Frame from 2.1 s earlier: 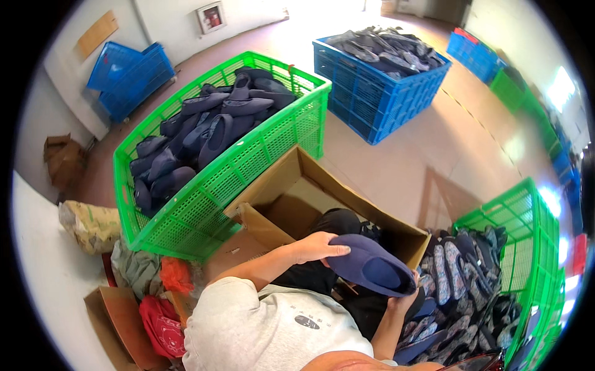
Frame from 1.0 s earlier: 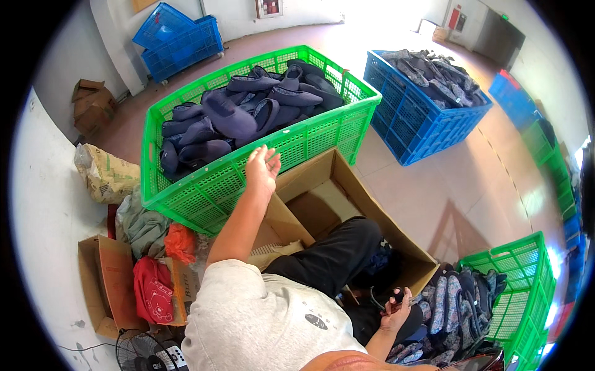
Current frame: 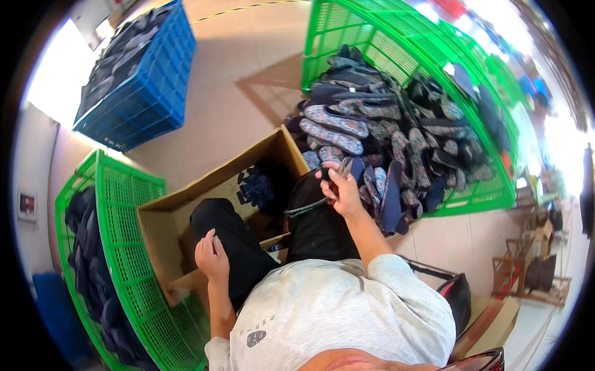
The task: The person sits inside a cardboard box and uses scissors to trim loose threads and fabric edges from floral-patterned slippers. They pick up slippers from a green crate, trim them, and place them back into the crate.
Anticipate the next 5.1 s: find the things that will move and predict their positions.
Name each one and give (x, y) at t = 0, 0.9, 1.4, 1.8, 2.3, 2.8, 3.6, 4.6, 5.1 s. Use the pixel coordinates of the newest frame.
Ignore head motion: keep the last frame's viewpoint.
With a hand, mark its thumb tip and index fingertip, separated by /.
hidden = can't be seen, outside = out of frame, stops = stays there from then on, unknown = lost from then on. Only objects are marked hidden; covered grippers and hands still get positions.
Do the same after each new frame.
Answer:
floral slipper with navy sole: (380, 183) (376, 185) (415, 171) (281, 182) (231, 276) (235, 273) (231, 280) (230, 280) (240, 271)
small black scissors: (343, 169) hidden hidden (318, 184) (272, 228) (268, 229) (266, 226) (273, 225) (289, 221)
left hand: (215, 238)/(214, 231) (213, 230)/(212, 225) (216, 230)/(216, 224) (240, 224)/(228, 200) (227, 274)/(225, 253) (230, 276)/(229, 256) (249, 247)/(248, 233) (252, 240)/(252, 242) (253, 228)/(255, 234)
right hand: (332, 171)/(325, 165) (374, 204)/(395, 190) (409, 193)/(419, 185) (301, 199)/(300, 177) (264, 240)/(262, 230) (255, 235)/(257, 232) (260, 236)/(257, 238) (269, 226)/(263, 228) (287, 212)/(279, 220)

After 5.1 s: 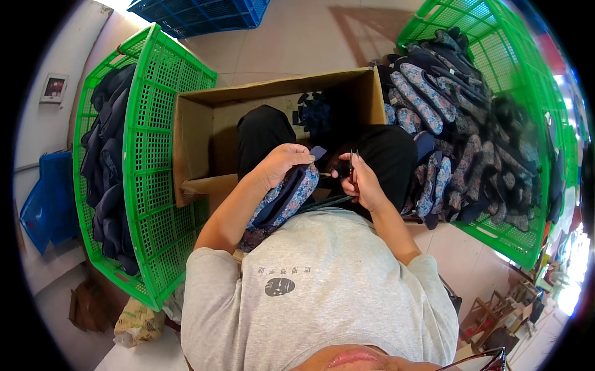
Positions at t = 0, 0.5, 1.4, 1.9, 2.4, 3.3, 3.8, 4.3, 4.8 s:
small black scissors: (352, 165) (322, 180) (316, 172) (316, 172) (316, 171) (318, 169) (320, 167) (324, 168) (333, 166)
left hand: (313, 157)/(312, 163) (316, 154)/(314, 158) (317, 154)/(315, 157) (318, 154)/(316, 157) (319, 153)/(317, 157) (320, 154)/(318, 157) (317, 141)/(320, 143) (292, 158)/(299, 135) (296, 184)/(301, 164)
right hand: (355, 155)/(342, 159) (323, 179)/(321, 181) (311, 174)/(314, 176) (313, 175)/(317, 177) (313, 173)/(317, 177) (314, 172)/(316, 176) (321, 168)/(322, 173) (326, 168)/(324, 172) (326, 172)/(326, 168)

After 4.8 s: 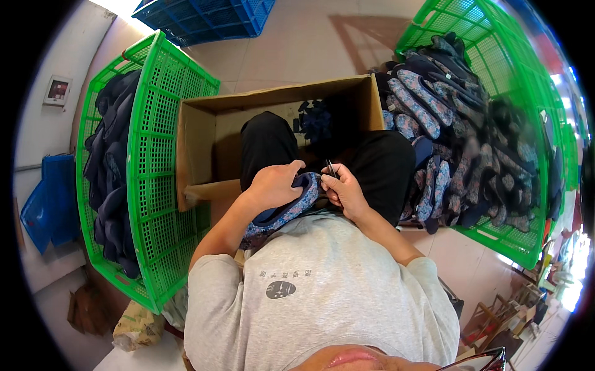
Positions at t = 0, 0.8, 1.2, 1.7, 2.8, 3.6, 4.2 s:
floral slipper with navy sole: (286, 206) (309, 172) (330, 167) (317, 166) (305, 191) (317, 165) (273, 168)
small black scissors: (332, 171) hidden hidden hidden (331, 170) (343, 160) (352, 153)
left hand: (296, 188)/(301, 169) (305, 154)/(304, 141) (312, 145)/(317, 130) (312, 133)/(323, 114) (296, 171)/(298, 170) (331, 157)/(341, 141) (312, 170)/(317, 150)
right hand: (325, 177)/(325, 173) (316, 161)/(331, 126) (341, 138)/(351, 110) (329, 137)/(335, 120) (323, 190)/(316, 177) (340, 151)/(340, 153) (341, 155)/(333, 155)

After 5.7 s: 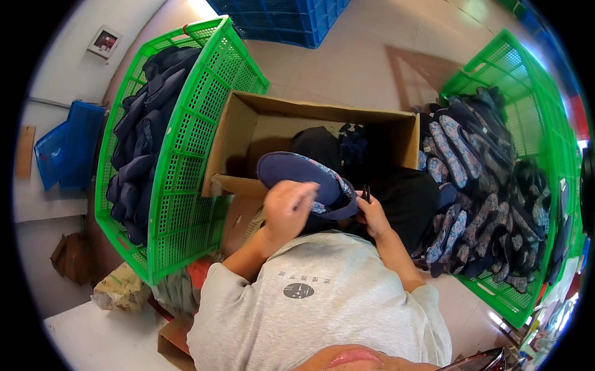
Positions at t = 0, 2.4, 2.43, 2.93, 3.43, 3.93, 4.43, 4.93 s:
floral slipper with navy sole: (309, 184) (300, 183) (302, 185) (333, 198) (348, 211) stops
small black scissors: (365, 194) (328, 225) (330, 226) (397, 172) (396, 174) (395, 175) (394, 175) (408, 183)
left hand: (309, 193)/(314, 187) (280, 122)/(283, 126) (285, 123)/(288, 128) (349, 141)/(345, 143) (382, 163)/(378, 164) (386, 164)/(382, 165) (386, 163)/(381, 165) (361, 154)/(358, 157)
right hand: (356, 196)/(351, 194) (319, 232)/(313, 225) (322, 233)/(316, 225) (401, 178)/(389, 165) (397, 182)/(396, 174) (398, 184)/(396, 177) (396, 183)/(394, 177) (390, 203)/(389, 189)

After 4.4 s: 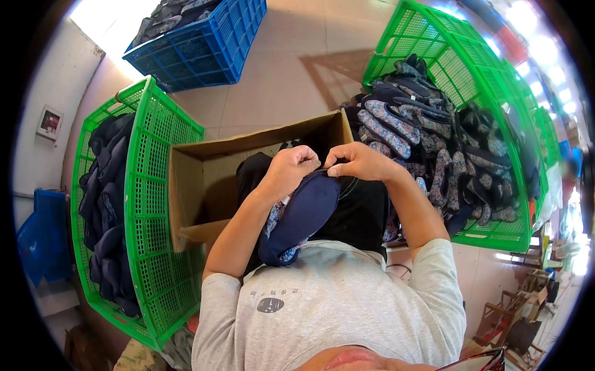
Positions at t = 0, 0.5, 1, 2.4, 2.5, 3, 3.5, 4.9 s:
floral slipper with navy sole: (299, 217) (296, 217) (300, 214) (268, 209) (268, 212) (269, 217) (269, 223) (268, 224)
small black scissors: (326, 170) (343, 171) (343, 174) (315, 202) (314, 203) (312, 210) (308, 209) (307, 220)
left hand: (316, 163)/(313, 166) (295, 164)/(294, 168) (287, 201)/(293, 194) (277, 203)/(272, 192) (281, 203)/(274, 191) (277, 202)/(275, 199) (287, 201)/(285, 200) (290, 168)/(290, 165)
right hand: (331, 176)/(328, 172) (333, 196)/(329, 184) (336, 185)/(326, 180) (298, 212)/(301, 200) (298, 214)/(300, 202) (300, 220)/(298, 209) (308, 205)/(300, 204) (296, 238)/(288, 222)

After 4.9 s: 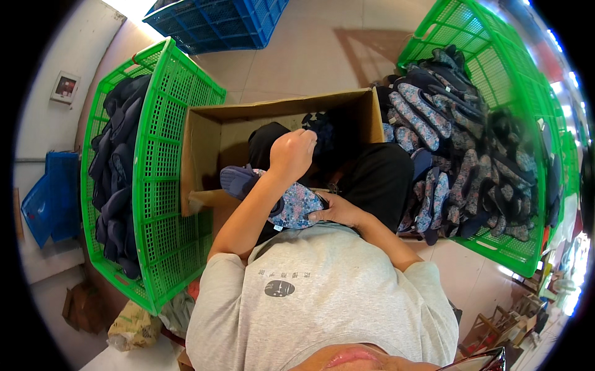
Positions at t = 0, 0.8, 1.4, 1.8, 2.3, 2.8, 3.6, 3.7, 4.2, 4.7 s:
floral slipper with navy sole: (282, 199) (279, 196) (354, 162) (306, 177) (300, 174) (305, 170) (287, 159) (288, 158) (285, 155) (283, 156)
left hand: (313, 143)/(312, 140) (273, 198)/(273, 190) (338, 155)/(340, 155) (283, 175)/(296, 172) (270, 172)/(272, 172) (280, 171)/(272, 171) (268, 163)/(265, 163) (269, 166)/(266, 165) (272, 166)/(268, 163) (267, 167)/(265, 165)
right hand: (308, 217)/(302, 199) (316, 203)/(310, 196) (374, 182)/(381, 173) (315, 212)/(320, 202) (298, 211)/(304, 198) (294, 195)/(299, 183) (286, 153)/(291, 143) (287, 150)/(292, 142) (288, 148)/(298, 134) (283, 150)/(299, 135)

